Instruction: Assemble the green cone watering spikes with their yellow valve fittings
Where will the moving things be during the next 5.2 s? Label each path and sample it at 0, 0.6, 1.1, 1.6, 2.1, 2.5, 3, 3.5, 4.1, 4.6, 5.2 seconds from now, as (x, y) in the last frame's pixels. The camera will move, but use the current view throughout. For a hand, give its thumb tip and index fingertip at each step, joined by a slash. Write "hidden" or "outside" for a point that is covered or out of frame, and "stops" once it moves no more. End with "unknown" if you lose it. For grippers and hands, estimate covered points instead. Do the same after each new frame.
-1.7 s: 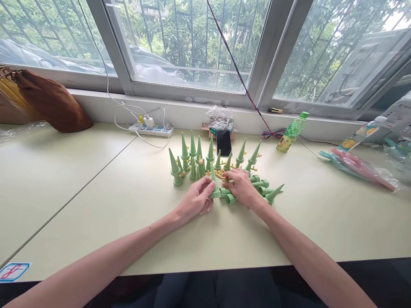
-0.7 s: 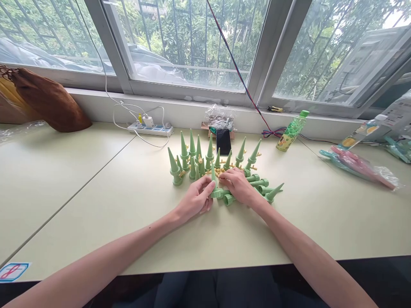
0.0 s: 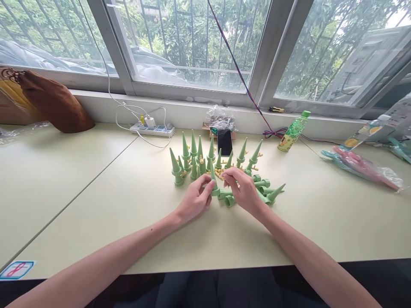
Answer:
green cone watering spike: (213, 178) (210, 176) (210, 177) (212, 178) (214, 178) (215, 180) (212, 177) (217, 184) (223, 180) (220, 192) (220, 194)
yellow valve fitting: (223, 175) (218, 180) (217, 182) (218, 182) (219, 180) (220, 181) (218, 183) hidden hidden (223, 182) (223, 182)
left hand: (216, 181)/(212, 189) (213, 180)/(210, 184) (214, 180)/(210, 185) (216, 181)/(211, 186) (216, 185)/(212, 186) (216, 187)/(214, 187) (216, 184)/(211, 185) (216, 190)/(218, 187) (214, 183)/(213, 179) (216, 185)/(217, 182) (219, 191)/(216, 182)
right hand: (228, 176)/(223, 181) (222, 182)/(218, 181) (223, 182)/(217, 185) (222, 183)/(218, 185) (223, 181)/(220, 188) (224, 180)/(222, 188) (223, 181)/(224, 191) (224, 182)/(234, 194) (233, 175)/(233, 185) (227, 180)/(227, 188) (225, 180)/(230, 191)

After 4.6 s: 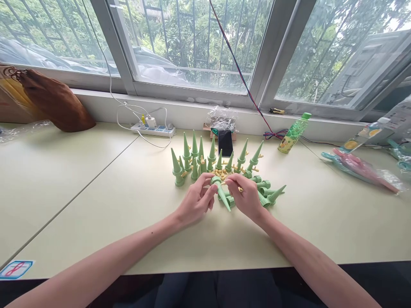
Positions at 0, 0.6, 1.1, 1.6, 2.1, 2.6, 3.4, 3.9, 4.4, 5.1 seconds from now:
green cone watering spike: (221, 192) (220, 195) (219, 190) (227, 181) (219, 191) (219, 184) (225, 181) (221, 189) (223, 195) (221, 185)
left hand: (217, 186)/(218, 182) (220, 192)/(217, 183) (219, 197)/(221, 193) (215, 187)/(214, 197) (216, 181)/(218, 202) (221, 194)/(216, 198) (217, 184)/(217, 194) (219, 184)/(216, 200) (223, 192)/(219, 194) (218, 190)/(222, 180)
right hand: (228, 180)/(227, 188) (226, 180)/(231, 192) (225, 181)/(236, 194) (235, 176)/(237, 189) (228, 181)/(229, 192) (227, 180)/(234, 192) (233, 175)/(234, 187) (228, 179)/(231, 191) stops

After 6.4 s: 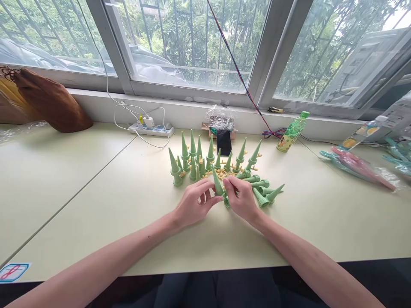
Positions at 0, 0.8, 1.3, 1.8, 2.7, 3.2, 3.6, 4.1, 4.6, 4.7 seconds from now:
green cone watering spike: (217, 184) (218, 190) (222, 187) (220, 193) (220, 193) (221, 185) (218, 189) (217, 184) (221, 196) (221, 196)
left hand: (221, 198)/(218, 195) (213, 191)/(224, 184) (216, 181)/(219, 199) (220, 190)/(218, 202) (213, 195)/(223, 191) (216, 183)/(215, 199) (220, 187)/(219, 199) (220, 196)/(218, 196) (211, 193)/(223, 187) (212, 194)/(223, 188)

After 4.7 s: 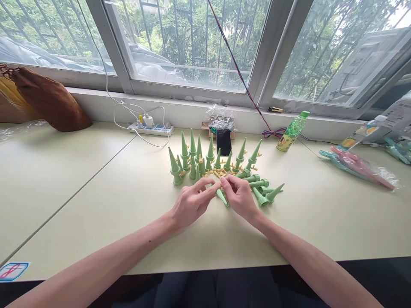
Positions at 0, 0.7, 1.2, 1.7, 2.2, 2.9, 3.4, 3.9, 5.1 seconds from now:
green cone watering spike: (221, 195) (215, 188) (214, 186) (216, 181) (215, 181) (216, 180) (207, 176) (207, 180) (206, 179)
yellow valve fitting: hidden hidden hidden (223, 190) (220, 193) (220, 193) (213, 183) (215, 185) (214, 186)
left hand: (211, 193)/(223, 187) (223, 197)/(220, 201) (223, 193)/(217, 198) (221, 189)/(220, 196) (218, 190)/(218, 201) (220, 190)/(217, 198) (210, 183)/(208, 184) (212, 184)/(209, 182) (213, 184)/(202, 193)
right hand: (221, 180)/(227, 193) (220, 185)/(228, 197) (221, 184)/(228, 195) (216, 190)/(224, 194) (214, 194)/(224, 200) (212, 196)/(224, 198) (233, 169)/(234, 179) (226, 174)/(222, 173) (223, 175)/(218, 174)

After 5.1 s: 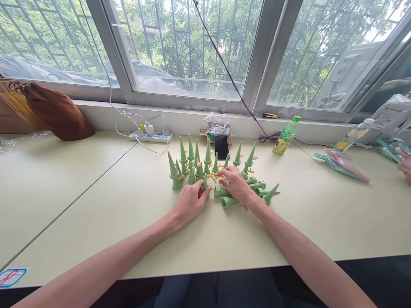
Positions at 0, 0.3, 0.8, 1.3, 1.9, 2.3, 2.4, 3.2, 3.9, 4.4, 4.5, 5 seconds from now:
yellow valve fitting: (213, 189) (208, 180) (208, 180) (210, 183) stops
small yellow valve screw: hidden (221, 173) (215, 176) (214, 180) (214, 184) stops
left hand: (211, 187)/(200, 196) (207, 181)/(203, 189) (207, 182)/(205, 186) (210, 185)/(209, 188) stops
right hand: (222, 179)/(217, 178) (223, 176)/(221, 176) (222, 180)/(216, 181) (219, 181)/(214, 184) (217, 184)/(214, 185) (216, 184)/(217, 190) (216, 183)/(218, 191) (215, 186)/(215, 188) stops

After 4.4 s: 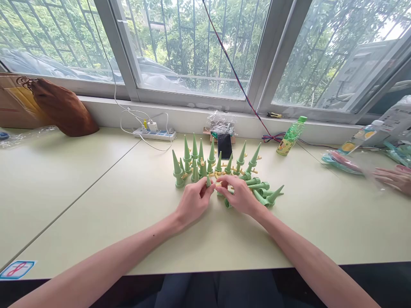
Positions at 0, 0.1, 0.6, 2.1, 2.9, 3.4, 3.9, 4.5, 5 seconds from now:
left hand: (214, 186)/(213, 190) (214, 185)/(212, 190) (214, 185)/(213, 190) (214, 186)/(213, 190) (214, 185)/(213, 190) (215, 185)/(213, 190) (215, 187)/(209, 194) (215, 188)/(206, 197) (213, 186)/(210, 191)
right hand: (218, 187)/(217, 187) (218, 187)/(218, 187) (218, 186)/(217, 187) (218, 188)/(219, 190) (219, 187)/(218, 189) (218, 186)/(221, 191) (218, 187)/(219, 191) (217, 188)/(220, 196) (219, 182)/(223, 192)

